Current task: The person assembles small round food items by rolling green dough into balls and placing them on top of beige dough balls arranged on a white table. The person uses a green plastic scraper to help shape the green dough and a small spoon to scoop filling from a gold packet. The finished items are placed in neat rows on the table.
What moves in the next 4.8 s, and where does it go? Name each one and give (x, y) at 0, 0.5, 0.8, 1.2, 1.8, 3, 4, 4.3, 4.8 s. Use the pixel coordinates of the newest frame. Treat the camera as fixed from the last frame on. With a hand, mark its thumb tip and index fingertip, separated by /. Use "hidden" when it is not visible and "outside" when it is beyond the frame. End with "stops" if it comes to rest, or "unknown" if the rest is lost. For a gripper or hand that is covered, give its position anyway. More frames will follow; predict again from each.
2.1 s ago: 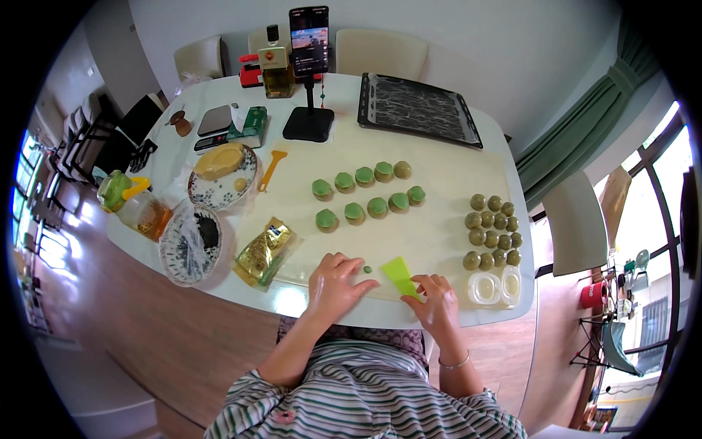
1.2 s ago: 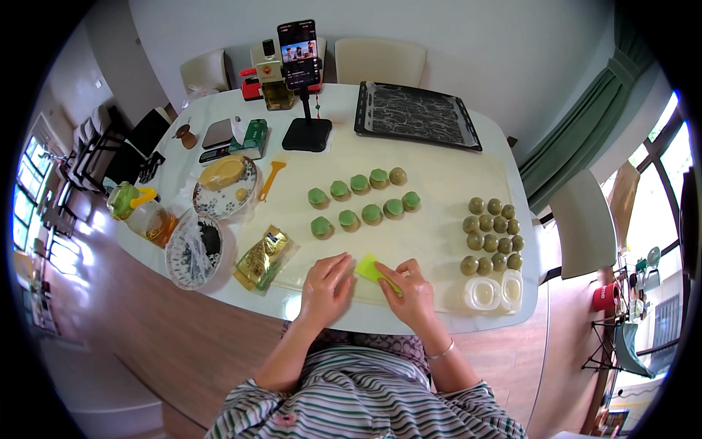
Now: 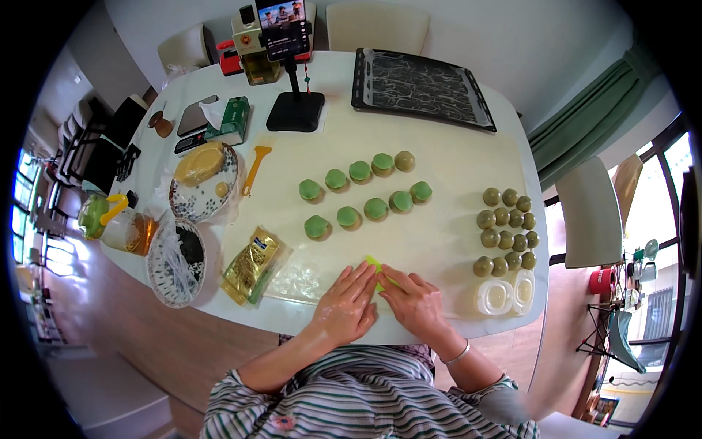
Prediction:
lime green plastic scraper: (381, 275) (385, 259) (371, 294) (343, 306) (344, 311) (341, 295) (417, 291) stops
left hand: (368, 305)/(377, 277) (284, 280)/(296, 232) (292, 250)/(326, 206) unknown
right hand: (385, 295)/(383, 277) (393, 283)/(380, 258) (378, 306)/(360, 275) (358, 325)/(350, 302) (365, 325)/(362, 304) (357, 317)/(351, 290) (360, 363)/(360, 281) (342, 391)/(333, 306) (344, 371)/(339, 304)

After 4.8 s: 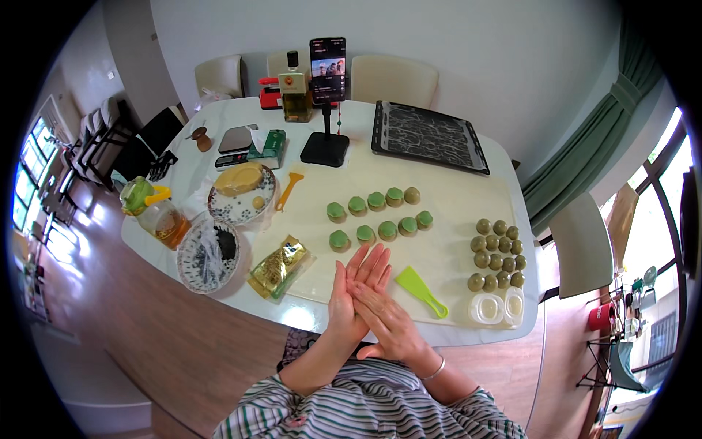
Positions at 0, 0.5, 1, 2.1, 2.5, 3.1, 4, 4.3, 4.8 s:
small piece of green dough: hidden hidden hidden hidden hidden hidden (363, 311) (369, 299) (379, 281)
left hand: (336, 262)/(366, 244) (326, 262)/(363, 245) (320, 263)/(361, 239) unknown
right hand: (355, 357)/(356, 297) (347, 372)/(351, 302) (355, 378)/(350, 311) (359, 366)/(351, 301) (359, 359)/(358, 301) (377, 339)/(361, 289) (364, 327)/(362, 299) (375, 302)/(372, 286) (423, 298)/(427, 281)

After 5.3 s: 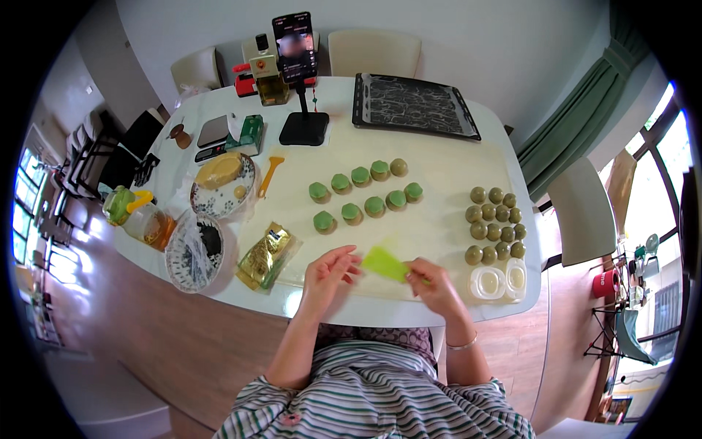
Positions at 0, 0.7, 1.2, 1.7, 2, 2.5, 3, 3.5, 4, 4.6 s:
lime green plastic scraper: (393, 268) (382, 265) (382, 263) (378, 267) (374, 265) (332, 285) (336, 300) (400, 277) hidden hidden
small piece of green dough: hidden hidden hidden hidden (364, 250) (336, 258) (310, 266) (347, 279) (369, 289) (372, 290)
left hand: (349, 260)/(356, 256) (356, 280)/(363, 256) (373, 290)/(374, 265) (365, 284)/(366, 253) (281, 249)/(299, 203) (271, 263)/(290, 216) (258, 247)/(285, 207) (315, 226)/(378, 213) (345, 236)/(396, 223) (355, 235)/(395, 226)
right hand: (408, 275)/(402, 264) (385, 274)/(383, 255) (381, 281)/(380, 263) (383, 282)/(382, 262) (392, 259)/(374, 269) (347, 306)/(344, 277) (354, 319)/(352, 287) (391, 280)/(387, 265) (377, 285)/(368, 270) (378, 290)/(375, 271)

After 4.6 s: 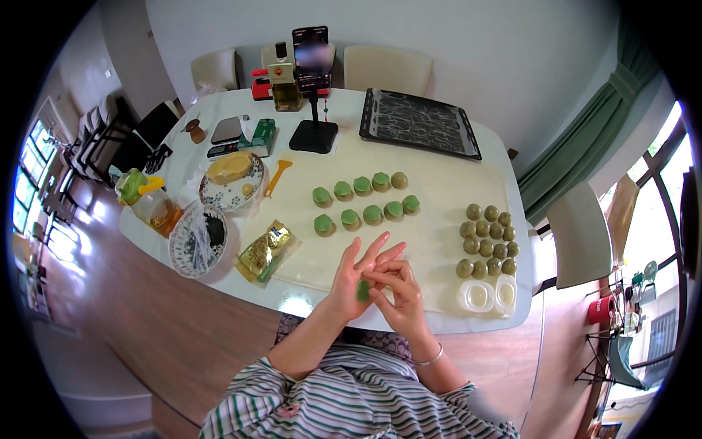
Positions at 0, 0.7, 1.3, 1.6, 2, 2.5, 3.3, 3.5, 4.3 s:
small piece of green dough: (363, 291) (365, 295) (363, 296) (363, 299) (364, 302) (364, 302) (366, 305) (394, 273) (408, 175)
left hand: (351, 236)/(391, 233) (358, 243)/(391, 238) (359, 244)/(395, 241) (362, 248)/(398, 242) (363, 249)/(400, 244) (363, 248)/(405, 245) (347, 235)/(401, 241) (380, 239)/(400, 244) (407, 169)/(404, 172)
right hand: (369, 292)/(368, 273) (366, 297)/(366, 283) (365, 299)/(368, 286) (366, 298)/(369, 288) (366, 301)/(370, 290) (368, 305)/(371, 296) (372, 306)/(372, 297) (400, 266)/(399, 255) (416, 173)/(412, 168)

